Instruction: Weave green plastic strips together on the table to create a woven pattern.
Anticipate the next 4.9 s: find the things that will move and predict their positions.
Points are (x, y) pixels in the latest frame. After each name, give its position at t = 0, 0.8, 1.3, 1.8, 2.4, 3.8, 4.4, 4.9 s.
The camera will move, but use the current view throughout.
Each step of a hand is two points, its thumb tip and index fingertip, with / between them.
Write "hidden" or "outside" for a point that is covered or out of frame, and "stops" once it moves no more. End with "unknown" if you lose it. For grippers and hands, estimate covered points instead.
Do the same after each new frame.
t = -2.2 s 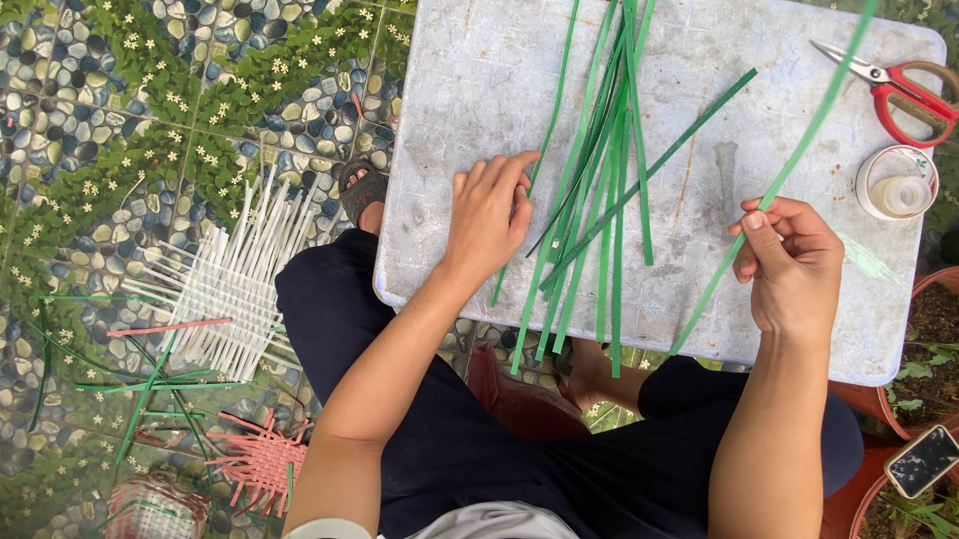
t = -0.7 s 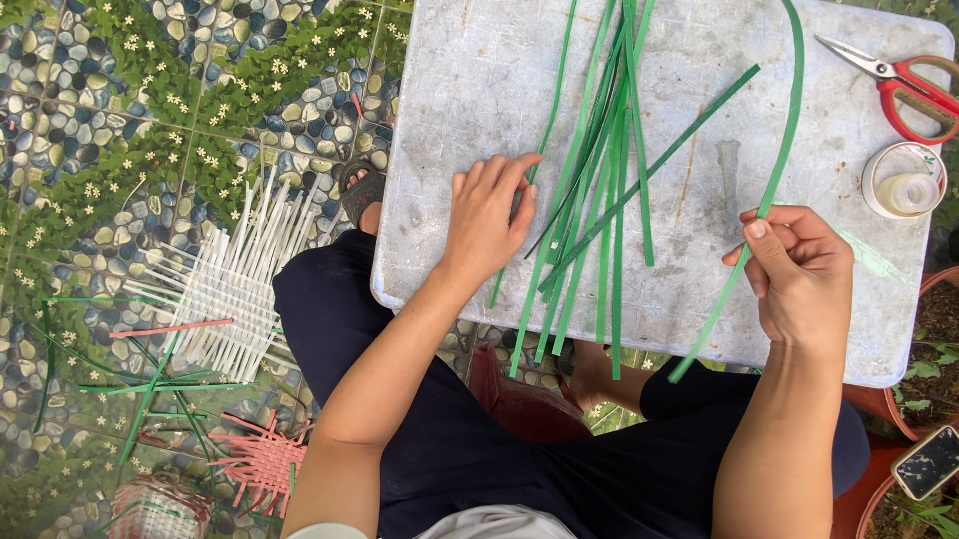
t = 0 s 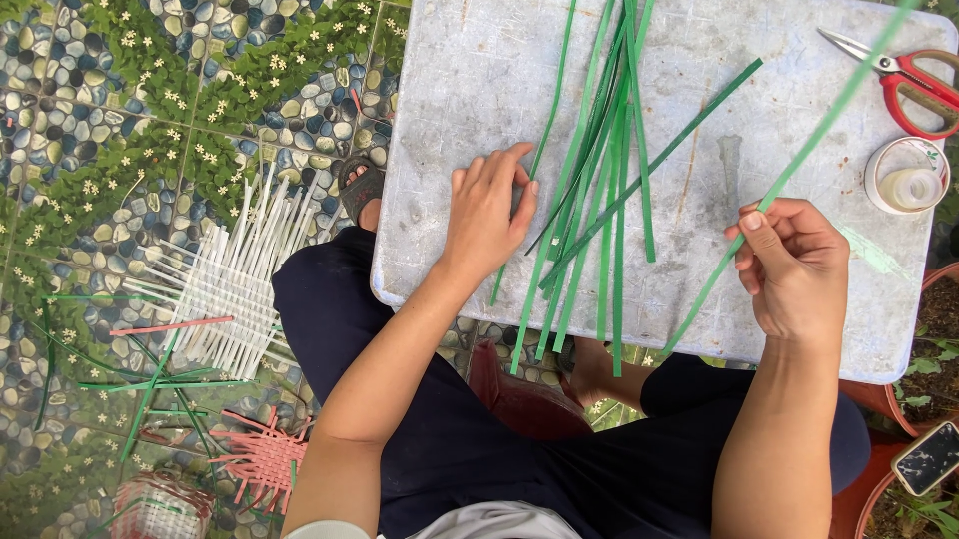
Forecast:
long light green plastic strip: (788, 171) (781, 173) (777, 171) (780, 169) (762, 190) (584, 139) (552, 147) (611, 206)
left hand: (532, 184)/(531, 150) (533, 185)/(530, 148) (531, 184)/(534, 152) (534, 181)/(537, 153) (537, 179)/(537, 147) (584, 187)/(602, 143) (611, 202)/(610, 191) (615, 202)/(636, 186)
right hand: (747, 214)/(749, 214) (737, 216)/(743, 212) (732, 216)/(739, 211) (734, 216)/(741, 211) (751, 210)/(742, 219) (705, 283)/(680, 290) (685, 261)/(721, 294) (681, 238)/(707, 274)

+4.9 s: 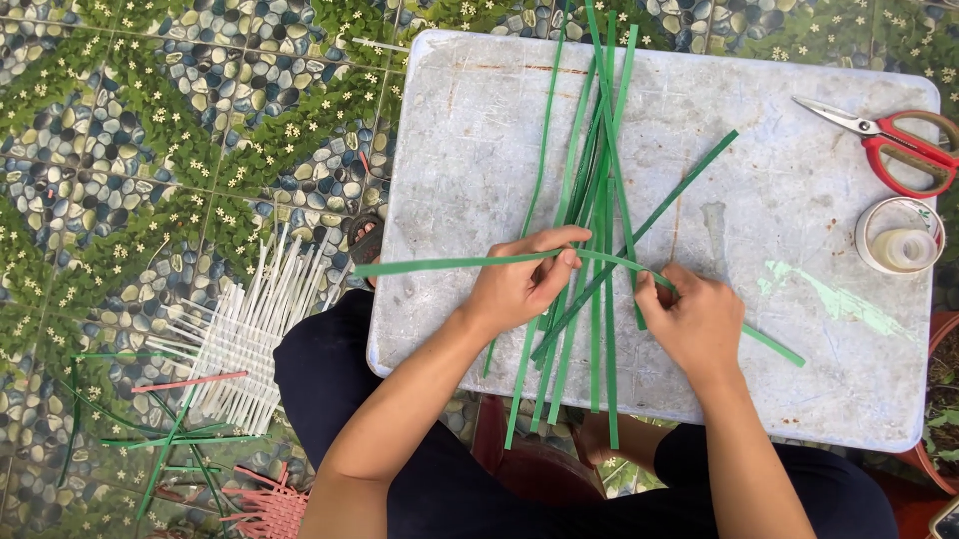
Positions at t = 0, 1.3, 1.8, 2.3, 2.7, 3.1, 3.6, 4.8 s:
long light green plastic strip: (572, 252) (563, 243) (548, 266) (561, 272) (557, 283) (557, 284) (530, 259) (534, 261)
left hand: (569, 251)/(586, 236) (552, 240)/(553, 229) (586, 271)/(601, 259) (579, 263)/(608, 261) (571, 270)/(596, 276) (570, 272)/(599, 280) (553, 252)/(569, 241) (564, 254)/(573, 255)
right hand: (644, 278)/(670, 312) (643, 277)/(668, 313) (639, 289)/(660, 314) (640, 284)/(646, 290) (640, 285)/(645, 289) (640, 285)/(646, 291) (643, 287)/(647, 295) (656, 281)/(666, 276)

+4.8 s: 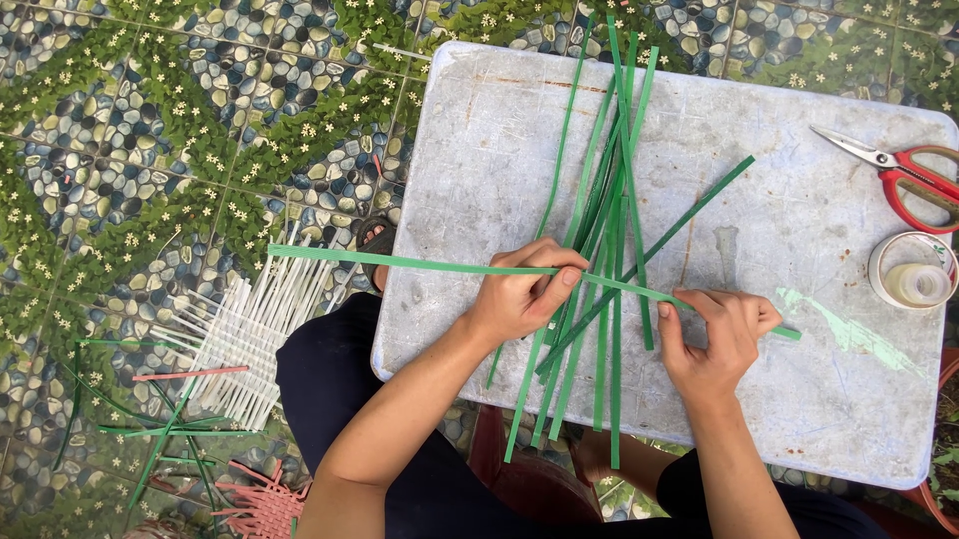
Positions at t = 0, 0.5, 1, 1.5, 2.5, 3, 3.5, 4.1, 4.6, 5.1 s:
left hand: (577, 266)/(585, 267) (577, 272)/(585, 266) (573, 270)/(585, 272) (567, 275)/(584, 271) (577, 274)/(597, 276) (576, 276)/(582, 287) (575, 270)/(582, 281) (571, 273)/(582, 282) (571, 275)/(583, 277) (579, 281)/(586, 287)
right hand: (666, 297)/(676, 293) (688, 294)/(693, 292) (688, 294)/(694, 297) (685, 295)/(688, 300) (684, 289)/(690, 293) (682, 289)/(680, 299) (671, 290)/(679, 291) (663, 296)/(669, 301) stops

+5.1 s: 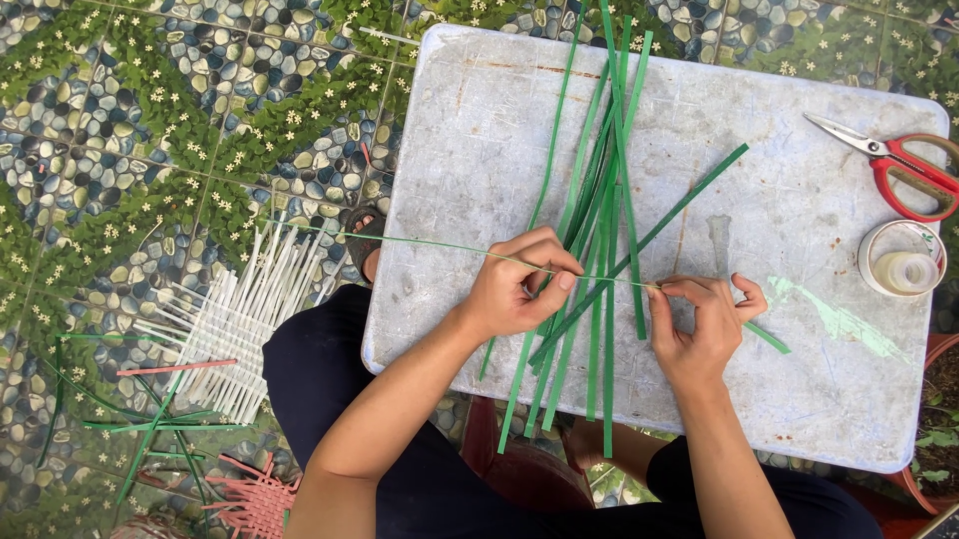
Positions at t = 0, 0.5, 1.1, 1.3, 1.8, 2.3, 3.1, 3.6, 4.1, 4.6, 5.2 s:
right hand: (653, 279)/(665, 292) (654, 281)/(668, 296) (664, 284)/(666, 288) (654, 284)/(656, 289) (658, 282)/(661, 290) (665, 283)/(663, 283) (650, 281)/(648, 279) (660, 284)/(659, 284) stops

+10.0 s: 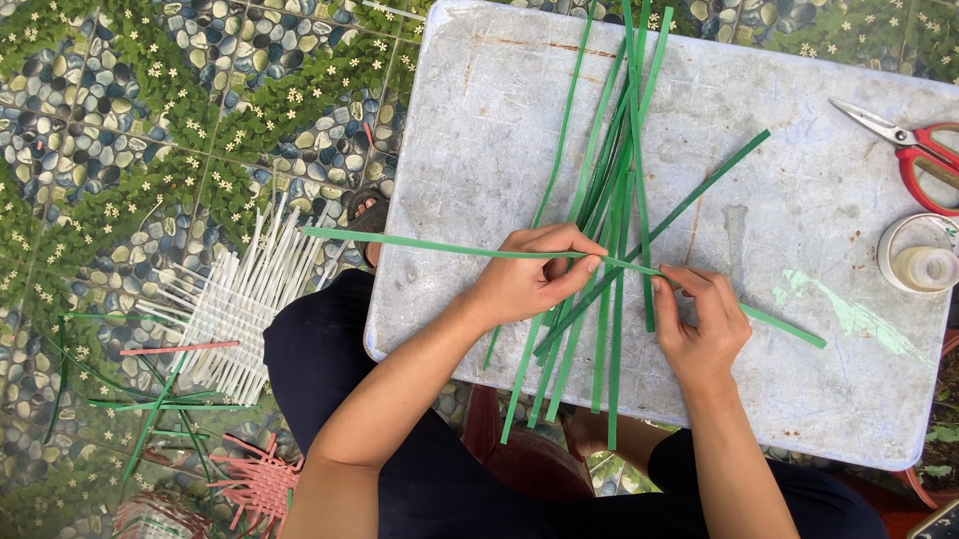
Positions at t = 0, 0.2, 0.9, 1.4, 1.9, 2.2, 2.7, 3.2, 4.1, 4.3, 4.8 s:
left hand: (590, 260)/(600, 258) (598, 262)/(603, 260) (587, 264)/(591, 264) (597, 264)/(596, 265) (598, 264)/(603, 262) (600, 262)/(607, 265) (597, 261)/(594, 277) (602, 255)/(606, 253) (603, 259)/(606, 255) (602, 259)/(602, 253) (597, 252)/(598, 248)

